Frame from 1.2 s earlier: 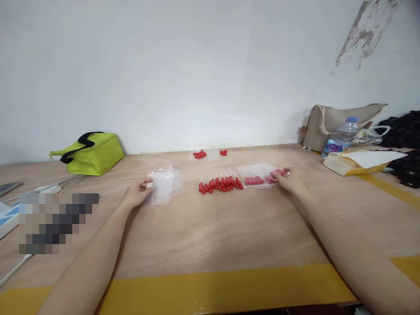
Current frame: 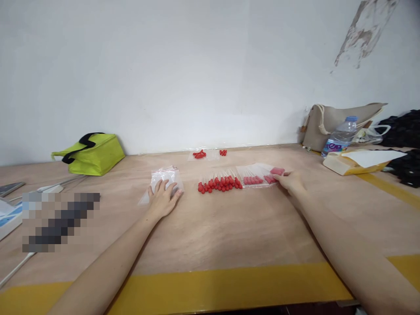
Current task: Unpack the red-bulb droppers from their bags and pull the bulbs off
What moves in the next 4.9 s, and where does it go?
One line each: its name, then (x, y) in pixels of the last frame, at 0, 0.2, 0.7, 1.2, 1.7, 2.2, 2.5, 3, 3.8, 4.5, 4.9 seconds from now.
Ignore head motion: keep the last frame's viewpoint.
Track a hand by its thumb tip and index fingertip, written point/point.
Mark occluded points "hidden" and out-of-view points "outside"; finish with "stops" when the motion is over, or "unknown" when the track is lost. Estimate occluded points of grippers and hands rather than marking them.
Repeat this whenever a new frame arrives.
clear zip bag with red seal line: (272, 173) (276, 173) (237, 206) (221, 219) (223, 217) (226, 220) (227, 222) (223, 227) (218, 216) stops
left hand: (179, 191)/(176, 185) (179, 191)/(177, 185) (196, 190)/(200, 190) (213, 215)/(217, 207) (210, 207)/(209, 212) (215, 212)/(212, 215) (214, 214)/(206, 216) (214, 210)/(205, 213) (208, 206)/(211, 205) (206, 213)/(212, 214) (208, 212)/(214, 210)
right hand: (275, 173)/(279, 176) (287, 163)/(286, 169) (241, 180)/(243, 184) (211, 200)/(206, 197) (211, 206)/(208, 198) (211, 210)/(200, 209) (212, 208)/(207, 212) (211, 211)/(207, 214) (223, 228)/(223, 212) (231, 235)/(225, 213) (233, 235)/(226, 214)

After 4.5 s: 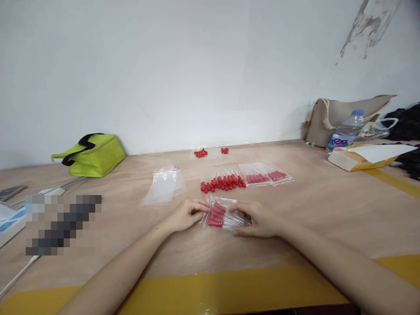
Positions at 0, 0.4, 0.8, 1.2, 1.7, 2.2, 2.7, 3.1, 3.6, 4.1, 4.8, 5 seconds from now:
bunch of red-bulb droppers: hidden hidden hidden hidden (216, 214) (206, 209) (186, 197) (178, 169) (197, 187) stops
bunch of red-bulb droppers: hidden hidden hidden hidden hidden hidden (216, 211) (216, 211) (216, 211) (216, 211) (211, 214) (198, 208)
left hand: (210, 213)/(216, 214) (212, 211)/(218, 210) (215, 220)/(218, 212) (211, 225)/(212, 220) (211, 223)/(210, 217) (200, 213)/(195, 205) (182, 197)/(179, 192) (174, 175)/(176, 173) (199, 192)/(201, 188) (193, 193)/(193, 193) (208, 218)/(203, 216) (197, 213)/(194, 207)
right hand: (237, 235)/(229, 212) (238, 235)/(230, 214) (238, 229)/(230, 211) (237, 228)/(229, 211) (237, 226)/(231, 212) stops

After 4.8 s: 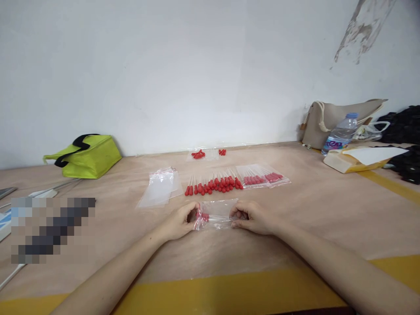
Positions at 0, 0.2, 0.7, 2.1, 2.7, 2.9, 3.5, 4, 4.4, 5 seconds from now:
clear zip bag with red seal line: (217, 214) (218, 215) (218, 215) (218, 221) (161, 188) (161, 188) (150, 196) stops
clear zip bag with red seal line: (251, 177) (251, 177) (251, 177) (251, 177) (251, 177) (252, 176) (275, 165) (237, 245) (233, 247) (232, 251)
bunch of red-bulb droppers: (207, 217) (195, 211) (170, 172) (193, 187) stops
left hand: (204, 221)/(199, 219) (193, 216)/(191, 210) (171, 174)/(172, 169) (204, 226)/(198, 202) (158, 179)/(163, 181) (160, 178)/(165, 177) (202, 217)/(208, 211) (221, 206)/(222, 209) (223, 210)/(220, 217) (218, 210)/(218, 218)
right hand: (234, 225)/(233, 219) (234, 226)/(232, 219) (234, 225)/(232, 219) (236, 245)/(221, 213) (257, 188)/(254, 180) (259, 185)/(254, 180) (291, 156)/(291, 158) (224, 204)/(227, 207) (226, 207)/(226, 209) (220, 213)/(222, 213)

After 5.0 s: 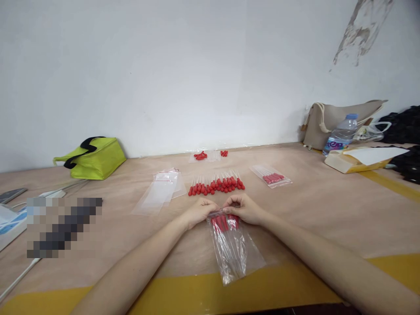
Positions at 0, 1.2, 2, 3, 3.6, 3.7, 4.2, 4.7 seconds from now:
clear zip bag with red seal line: (234, 247) (234, 220) (231, 214) stops
bunch of red-bulb droppers: hidden hidden (223, 212) (210, 206) (201, 172) (205, 176) (208, 186) (203, 187)
left hand: (221, 209)/(221, 216) (219, 219)/(221, 208) (221, 218)/(225, 213) (207, 208)/(206, 203) (202, 177)/(205, 176) (206, 180)/(209, 180) (212, 186)/(211, 185) (205, 193)/(204, 192)
right hand: (222, 211)/(225, 211) (238, 209)/(235, 198) (238, 202)/(233, 196) (241, 199)/(236, 199) (241, 200)/(236, 200) (241, 200)/(236, 201) (241, 201)/(236, 202) (240, 197)/(239, 197)

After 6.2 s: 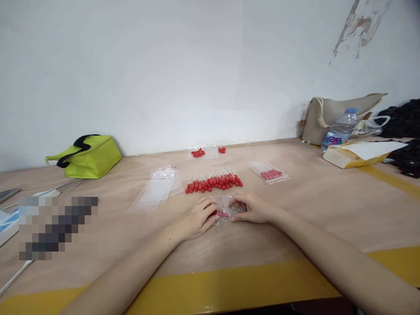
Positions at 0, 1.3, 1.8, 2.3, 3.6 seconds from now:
bunch of red-bulb droppers: (222, 214) (196, 217) (170, 198) (188, 181) (184, 186)
left hand: (217, 217)/(221, 215) (196, 224)/(199, 221) (179, 196)/(172, 204) (197, 181)/(188, 182) (191, 184)/(183, 184)

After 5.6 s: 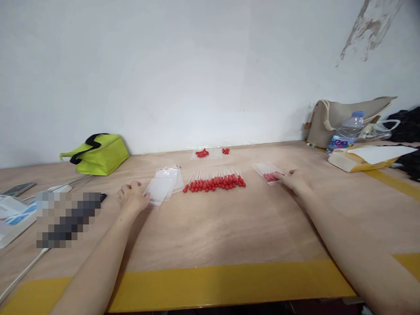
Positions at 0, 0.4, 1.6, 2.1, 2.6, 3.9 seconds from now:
clear zip bag of red-bulb droppers: hidden (279, 167) (212, 216) (213, 216) (211, 217) (215, 213)
left hand: (148, 193)/(139, 185) (172, 188)/(167, 178) (217, 209)/(224, 203) (226, 205)/(228, 209) (221, 203)/(223, 207) (214, 228)/(217, 201)

